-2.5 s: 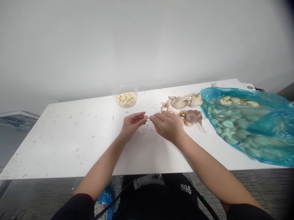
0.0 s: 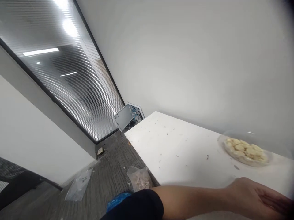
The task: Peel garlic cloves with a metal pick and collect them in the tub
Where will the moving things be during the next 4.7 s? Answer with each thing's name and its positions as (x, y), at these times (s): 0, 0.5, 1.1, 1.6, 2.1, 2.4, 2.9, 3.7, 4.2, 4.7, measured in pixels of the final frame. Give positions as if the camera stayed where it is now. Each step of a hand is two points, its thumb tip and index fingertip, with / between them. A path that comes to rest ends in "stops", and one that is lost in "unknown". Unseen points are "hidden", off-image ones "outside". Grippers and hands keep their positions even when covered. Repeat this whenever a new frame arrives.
small garlic clove: hidden outside (284, 203) (284, 199) outside outside outside outside outside outside
right hand: (271, 208)/outside outside outside outside outside outside outside outside outside outside

